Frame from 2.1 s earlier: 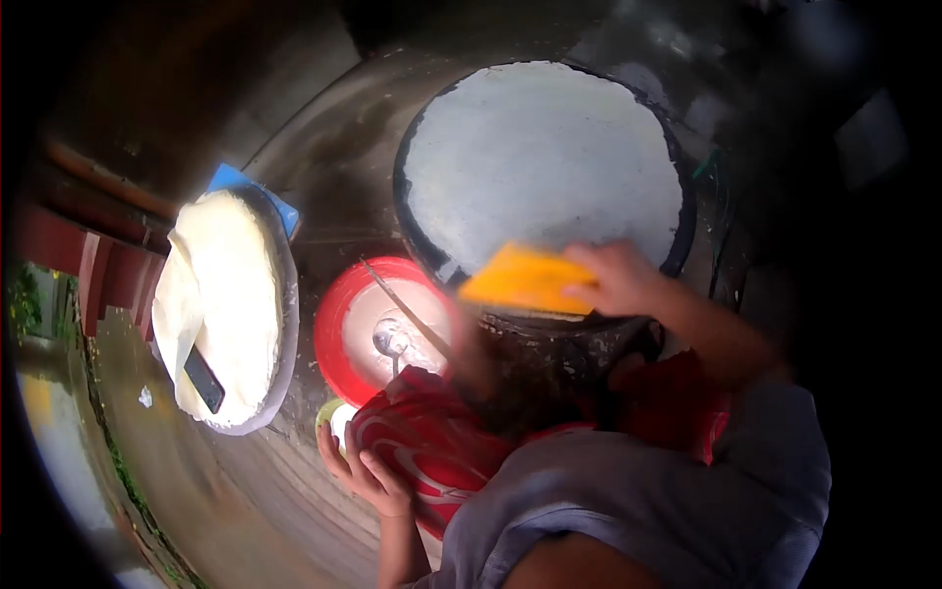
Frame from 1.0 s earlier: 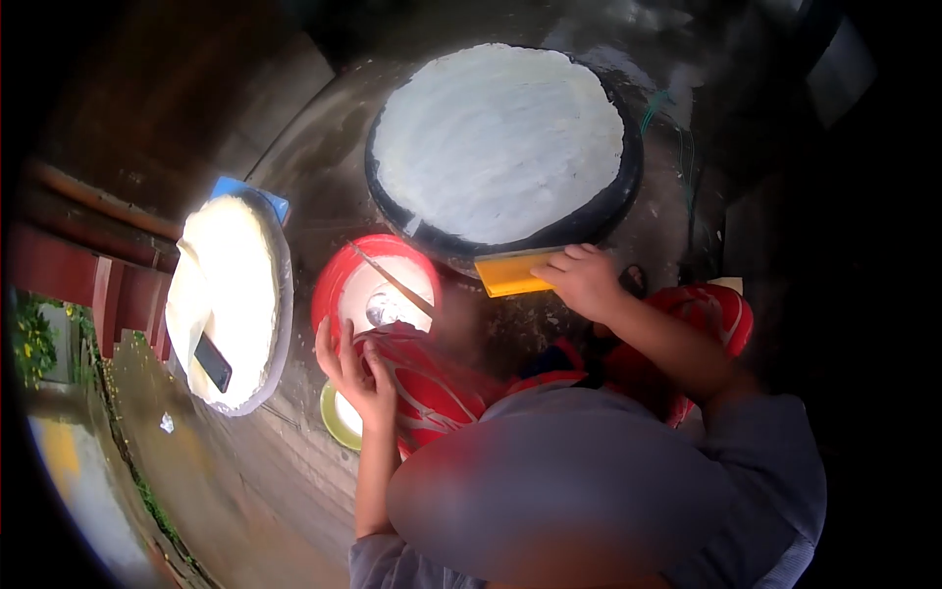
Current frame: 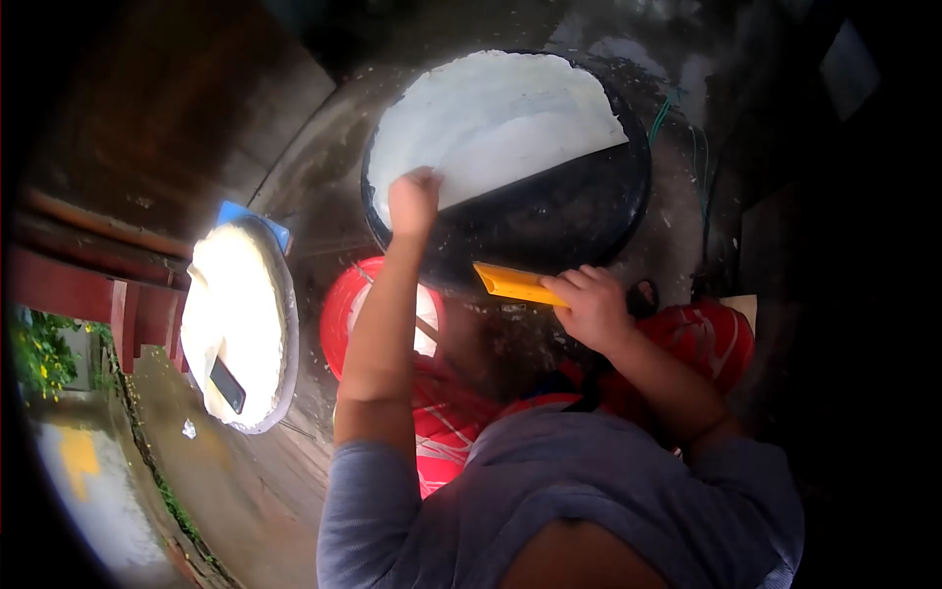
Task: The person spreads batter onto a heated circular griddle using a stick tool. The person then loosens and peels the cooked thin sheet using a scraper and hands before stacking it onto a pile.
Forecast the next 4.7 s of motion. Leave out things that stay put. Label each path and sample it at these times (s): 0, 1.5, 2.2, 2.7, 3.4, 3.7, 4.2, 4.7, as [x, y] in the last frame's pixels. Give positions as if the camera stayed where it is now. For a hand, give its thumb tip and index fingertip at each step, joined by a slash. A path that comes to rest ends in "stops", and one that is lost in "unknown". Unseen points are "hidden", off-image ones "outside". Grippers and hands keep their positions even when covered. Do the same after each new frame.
yellow scraper with metal edge: [520, 284] [539, 284] [501, 291] [306, 169] [240, 359] [286, 368] [233, 402] [195, 335]
thin round white cooked sheet: [493, 130] [484, 150] [390, 225] [296, 260] [197, 316] [233, 320] [218, 306] [170, 274]
thin round cream cooked sheet: [234, 324] [234, 324] [234, 324] [234, 324] [234, 324] [235, 330] [238, 341] [240, 352]
left hand: [439, 176]/[430, 178] [425, 232]/[426, 228] [264, 215]/[261, 214] [151, 305]/[149, 297] [189, 418]/[179, 403] [219, 421]/[211, 407] [171, 384]/[166, 375] [204, 374]/[200, 369]
right hand: [561, 297]/[549, 278] [577, 303]/[572, 278] [474, 214]/[473, 146] [247, 118]/[240, 116] [210, 324]/[203, 325] [257, 345]/[241, 349] [197, 386]/[192, 365] [155, 308]/[157, 301]

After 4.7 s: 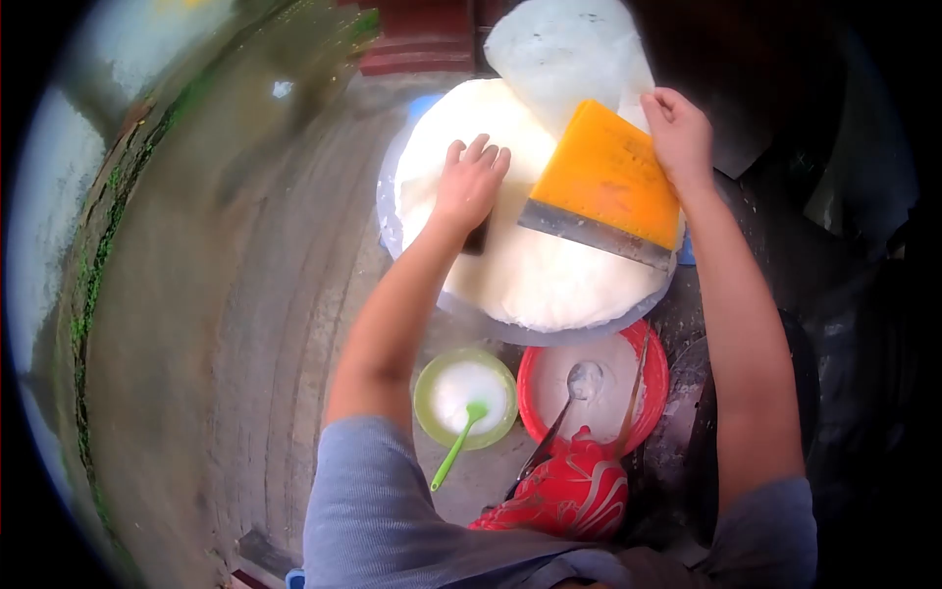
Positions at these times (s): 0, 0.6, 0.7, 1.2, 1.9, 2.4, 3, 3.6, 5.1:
yellow scraper with metal edge: [606, 184] [610, 208] [629, 204] [604, 264] [595, 299] [605, 301] [597, 354] [668, 347] [639, 243]
thin round white cooked sheet: [574, 59] [604, 109] [614, 110] [580, 115] [583, 142] [582, 140] [574, 161] [475, 132] [552, 198]
thin round cream cooked sheet: [523, 214] [529, 203] [531, 205] [525, 209] [529, 203] [541, 205] [555, 202] stops
left hand: [492, 174]/[496, 162] [433, 128]/[436, 116] [492, 152]/[500, 139] [482, 97]/[483, 98] [531, 101]/[529, 100] [510, 93]/[499, 87] [540, 230]/[526, 199] [417, 202]/[421, 205] [434, 217]/[429, 224]
right hand: [646, 99]/[646, 96] [656, 114]/[660, 99] [682, 120]/[685, 106] [592, 178]/[580, 165] [604, 212]/[600, 204] [594, 231]/[593, 226] [574, 293]/[565, 276] [688, 296]/[653, 333] [658, 230]/[668, 230]

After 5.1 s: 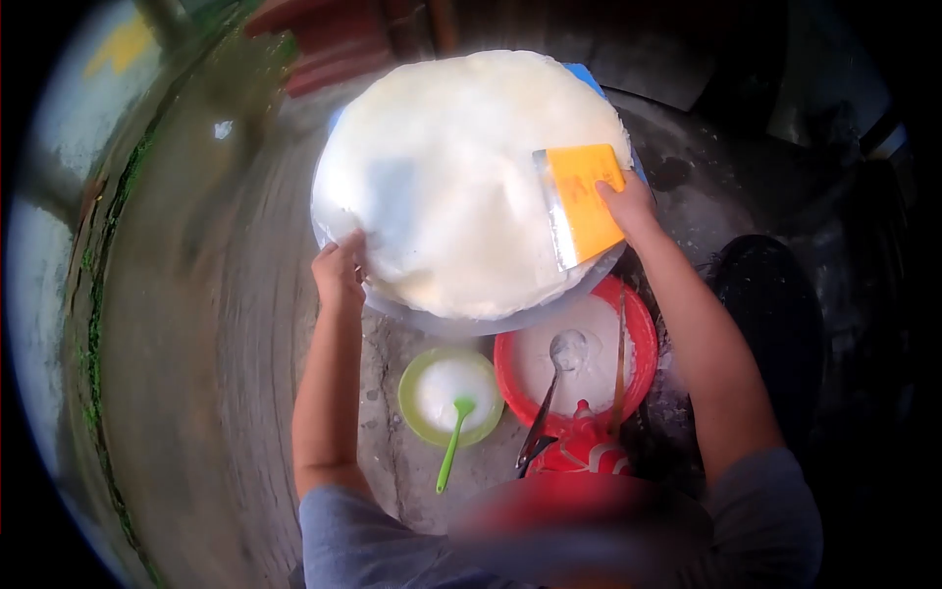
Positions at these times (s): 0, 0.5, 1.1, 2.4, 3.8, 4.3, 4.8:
yellow scraper with metal edge: [583, 202] [499, 245] [485, 345] [594, 264] [558, 221] [563, 213] [498, 166]
thin round white cooked sheet: [471, 180] [460, 178] [445, 183] [471, 147] [471, 147] [471, 147] [426, 121]
thin round cream cooked sheet: [457, 187] [457, 187] [457, 187] [457, 187] [387, 189] [396, 192] hidden
black smartphone: [391, 183] [391, 183] [391, 183] [410, 306] [457, 257] stops
left hand: [358, 231]/[357, 238] [362, 253]/[367, 259] [356, 221]/[363, 218] [389, 374]/[373, 300] [403, 270]/[391, 254] [330, 175]/[328, 178] [424, 176]/[413, 170]
right hand: [599, 183]/[612, 181] [521, 221]/[517, 211] [457, 314]/[457, 292] [622, 243]/[611, 248] [568, 197]/[568, 200] [570, 188]/[569, 190] [506, 138]/[512, 139]

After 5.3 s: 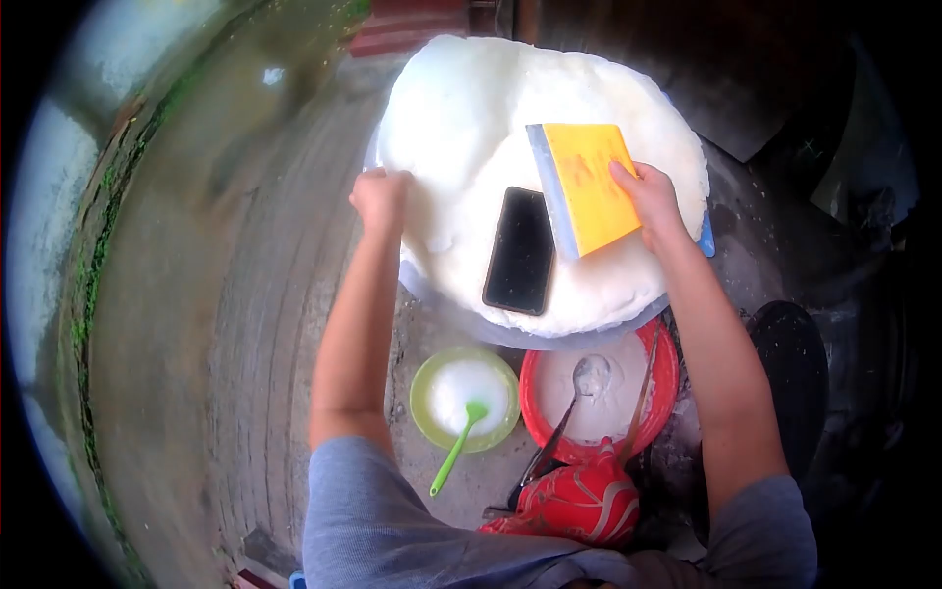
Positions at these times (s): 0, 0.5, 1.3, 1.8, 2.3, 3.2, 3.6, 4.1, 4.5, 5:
yellow scraper with metal edge: [586, 186] [531, 183] [438, 146] stops
thin round white cooked sheet: [486, 140] [541, 186] [549, 182] stops
long wooden spreading stick: [643, 395] [643, 395] [643, 395] [642, 408] [808, 458] [685, 544] [531, 470] [515, 459] [512, 458] [518, 464]
green plastic spoon: [459, 445] [459, 445] [459, 445] [459, 445] [459, 445] [468, 432] [462, 416] [449, 403] stops
left hand: [404, 177]/[402, 179] [419, 202]/[417, 179] [445, 377]/[434, 351] [474, 489]/[476, 472] [495, 513]/[500, 498] [466, 462]/[454, 442] [448, 447]/[448, 454] [442, 427]/[443, 435] [446, 431]/[447, 440] [447, 435]/[449, 444]
right hand: [613, 165]/[611, 169] [566, 166]/[555, 170] [627, 436]/[624, 424] [601, 468]/[602, 468] [777, 476]/[790, 465] [702, 576]/[719, 557] [567, 484]/[564, 474] [569, 477]/[556, 461] [571, 467]/[568, 458] [569, 469]/[556, 467]

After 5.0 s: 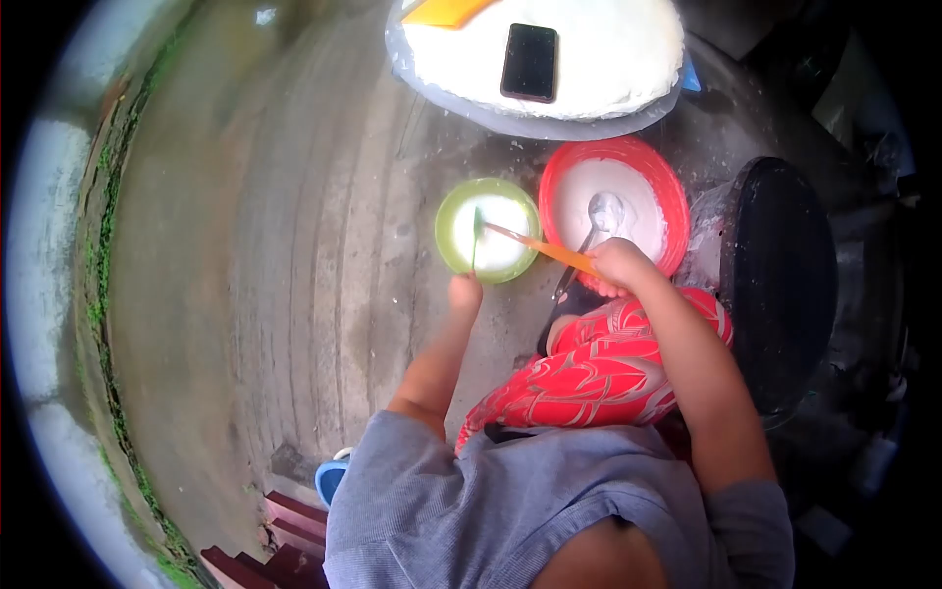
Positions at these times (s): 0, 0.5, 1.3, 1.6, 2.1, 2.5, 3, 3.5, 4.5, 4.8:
long wooden spreading stick: [548, 249] [551, 246] [575, 237] [628, 232] [776, 304] [783, 303] [764, 301] [765, 299] [768, 314] [767, 310]
metal ladle: [584, 246] [584, 246] [584, 246] [584, 246] [605, 244] [609, 220] [608, 237] [602, 225] [626, 243] [646, 217]
left hand: [472, 269]/[474, 282] [482, 270]/[483, 281] [477, 281]/[468, 280] [541, 276]/[527, 271] [601, 240]/[612, 257] [597, 252]/[591, 247] [591, 255]/[582, 253] [590, 245]/[580, 245] [617, 264]/[619, 278] [643, 255]/[643, 268]
right hand: [597, 260]/[584, 266] [604, 267]/[595, 271] [635, 268]/[635, 264] [719, 295]/[706, 276] [784, 405]/[784, 387] [779, 397]/[778, 381] [767, 395]/[768, 377] [766, 395]/[769, 376] [764, 403]/[757, 394] [753, 411]/[755, 402]

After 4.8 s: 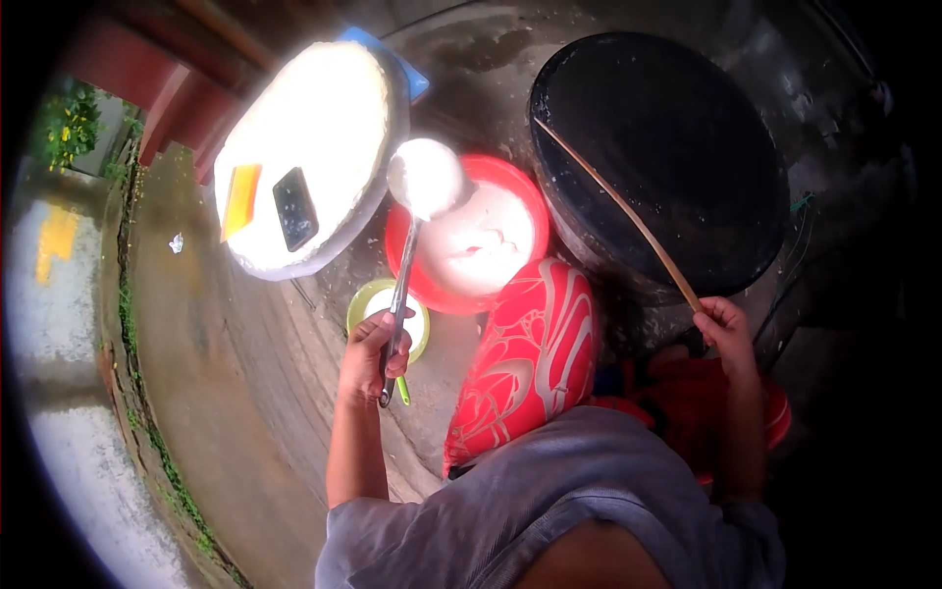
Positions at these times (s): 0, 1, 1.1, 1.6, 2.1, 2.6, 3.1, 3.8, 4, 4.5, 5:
long wooden spreading stick: [629, 209] [646, 160] [633, 151] [652, 155] [633, 120] [606, 123] [653, 105] [665, 91] [670, 73] [654, 83] [712, 98]
metal ladle: [406, 265] [573, 127] [575, 129] [573, 101] [602, 13] [508, 128] [475, 251] [471, 257] stops
left hand: [389, 314]/[410, 316] [557, 163]/[568, 161] [560, 166]/[570, 164] [559, 133]/[565, 132] [558, 47]/[589, 35] [461, 212]/[491, 188] [453, 286]/[467, 272] [448, 292]/[463, 280] [451, 291]/[466, 279] [448, 291]/[458, 282] [443, 289]/[463, 280]
right hand: [698, 316]/[694, 304] [691, 246]/[694, 211] [681, 234]/[679, 201] [700, 240]/[699, 205] [683, 184]/[670, 151] [660, 188]/[655, 159] [681, 157]/[679, 133] [682, 148]/[685, 128] [694, 133]/[693, 108] [672, 146]/[678, 117] [718, 168]/[725, 141]

